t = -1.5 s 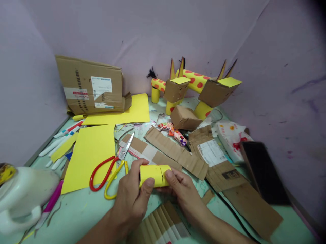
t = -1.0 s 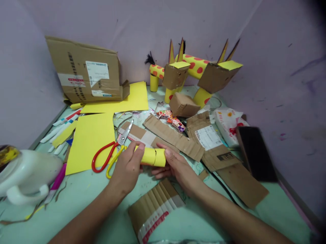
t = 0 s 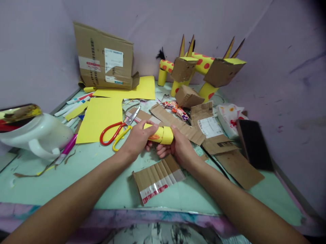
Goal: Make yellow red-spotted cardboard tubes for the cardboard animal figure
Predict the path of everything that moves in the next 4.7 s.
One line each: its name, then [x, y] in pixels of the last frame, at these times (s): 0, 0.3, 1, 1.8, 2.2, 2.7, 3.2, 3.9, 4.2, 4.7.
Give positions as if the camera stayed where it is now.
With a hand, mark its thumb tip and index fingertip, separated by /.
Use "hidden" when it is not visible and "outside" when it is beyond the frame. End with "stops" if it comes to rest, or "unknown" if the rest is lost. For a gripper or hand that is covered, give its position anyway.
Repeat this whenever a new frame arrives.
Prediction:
yellow red-spotted cardboard tube: [154, 133] [153, 134] [147, 127] [153, 130] [157, 123] [153, 124] [157, 131] [160, 134] [154, 129] [154, 129]
short yellow cardboard tube: [168, 136] [167, 136] [165, 133] [167, 132] [170, 132] [185, 122] [178, 123] [173, 130] [170, 129] [170, 128]
left hand: [159, 126]/[156, 127] [158, 126]/[155, 129] [146, 115]/[150, 121] [153, 119]/[155, 123] [164, 132]/[158, 118] [162, 130]/[159, 126] [164, 137]/[162, 132] [167, 137]/[163, 131] [164, 130]/[158, 128] [165, 127]/[159, 128]
right hand: [170, 126]/[156, 137] [170, 127]/[156, 138] [167, 136]/[161, 125] [161, 135]/[161, 125] [164, 131]/[163, 123] [185, 115]/[180, 115] [179, 119]/[173, 116] [176, 123]/[166, 122] [168, 139]/[166, 116] [164, 137]/[163, 118]

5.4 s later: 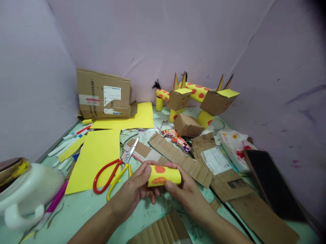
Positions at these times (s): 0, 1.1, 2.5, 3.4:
yellow red-spotted cardboard tube: [158, 176] [157, 178] [154, 179] [145, 172]
short yellow cardboard tube: [174, 177] [175, 180] [171, 177] [176, 170]
left hand: [152, 165]/[159, 166] [155, 168]/[160, 167] [159, 175]/[156, 167] [142, 168]/[148, 161]
right hand: [166, 180]/[165, 168] [163, 193]/[164, 166] [172, 179]/[164, 159] [169, 178]/[171, 154]

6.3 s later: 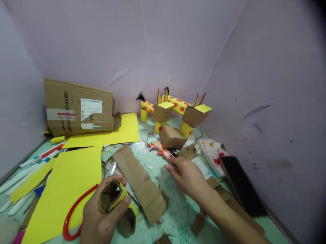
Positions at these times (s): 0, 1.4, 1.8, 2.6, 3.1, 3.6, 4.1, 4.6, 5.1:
yellow red-spotted cardboard tube: [113, 197] [118, 191] [124, 193] [127, 195] [128, 196] [128, 199] stops
floral hot glue gun: [162, 150] [174, 163] [186, 166] [162, 201] [161, 203] [162, 201] [162, 200] [162, 196] [163, 192]
left hand: [125, 192]/[120, 183] [129, 193]/[125, 180] [130, 197]/[130, 181] [128, 197]/[130, 182] [128, 200]/[131, 183] [128, 198]/[133, 185] [128, 197]/[133, 185] [128, 196]/[134, 183] [129, 194]/[134, 184]
right hand: [167, 167]/[167, 167] [185, 180]/[167, 178] [188, 184]/[173, 177] [164, 219]/[156, 197] [163, 219]/[156, 192] [165, 216]/[160, 188] [163, 215]/[158, 184] [163, 209]/[159, 181] [163, 206]/[158, 180]

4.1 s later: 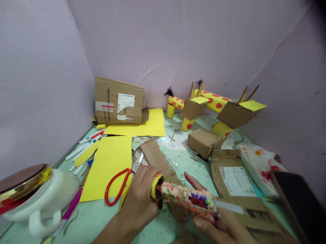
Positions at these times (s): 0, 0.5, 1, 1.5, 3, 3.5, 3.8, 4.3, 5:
yellow red-spotted cardboard tube: [156, 187] [156, 187] [157, 187] [156, 187] [151, 180] stops
floral hot glue gun: [188, 199] [189, 194] [190, 190] [190, 188] [194, 187] [192, 192] stops
left hand: [156, 185]/[162, 175] [156, 185]/[162, 174] [157, 183]/[162, 175] [155, 181]/[161, 174] [148, 178]/[155, 167] stops
right hand: [193, 214]/[186, 182] [193, 207]/[186, 179] [192, 204]/[186, 177] [193, 203]/[187, 175] [192, 201]/[188, 198] [192, 205]/[182, 176] [192, 205]/[183, 174] [191, 206]/[182, 177] [190, 205]/[180, 179]

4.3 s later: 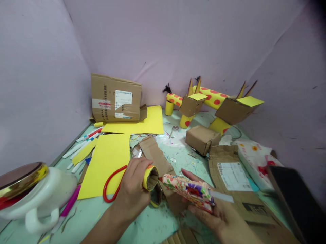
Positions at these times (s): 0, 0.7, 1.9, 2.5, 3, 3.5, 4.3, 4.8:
floral hot glue gun: [187, 189] [188, 189] [185, 198] [185, 201] [185, 201] [186, 201] [186, 201] [193, 196]
left hand: [147, 175]/[153, 164] [148, 175]/[154, 164] [147, 177]/[154, 164] [149, 180]/[156, 166] [151, 181]/[158, 168] stops
right hand: [188, 201]/[179, 173] [187, 200]/[178, 175] [188, 212]/[179, 180] [187, 217]/[176, 184] [187, 215]/[177, 185] [187, 214]/[178, 186] [186, 214]/[178, 188] [192, 211]/[182, 189]

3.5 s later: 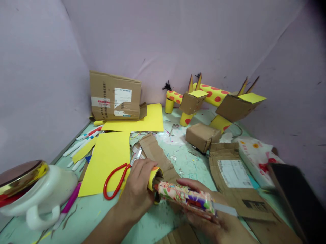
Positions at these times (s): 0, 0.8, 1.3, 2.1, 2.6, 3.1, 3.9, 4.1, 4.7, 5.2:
yellow red-spotted cardboard tube: [154, 179] [154, 178] [152, 177] [133, 162] [134, 164] [135, 164] [144, 169] [145, 170] [148, 173] [154, 180]
short yellow cardboard tube: [156, 199] [156, 199] [156, 199] [156, 199] [151, 195] [168, 186] [184, 181] [192, 176] [192, 168] [191, 170]
floral hot glue gun: [185, 198] [185, 198] [192, 193] [190, 151] [190, 155] stops
left hand: [151, 178]/[158, 165] [151, 178]/[157, 166] [152, 177]/[157, 165] [144, 163]/[136, 152] [144, 164]/[136, 153] [149, 166]/[140, 154] [154, 172]/[147, 160] [159, 174]/[151, 163] [161, 178]/[154, 166] [164, 185]/[158, 170]
right hand: [186, 211]/[178, 184] [186, 211]/[177, 185] [191, 207]/[182, 186] [187, 164]/[186, 160] [163, 211]/[156, 181] [165, 196]/[165, 179] [171, 190]/[171, 166] [180, 180]/[174, 166] [189, 164]/[179, 168] [189, 163]/[178, 170]

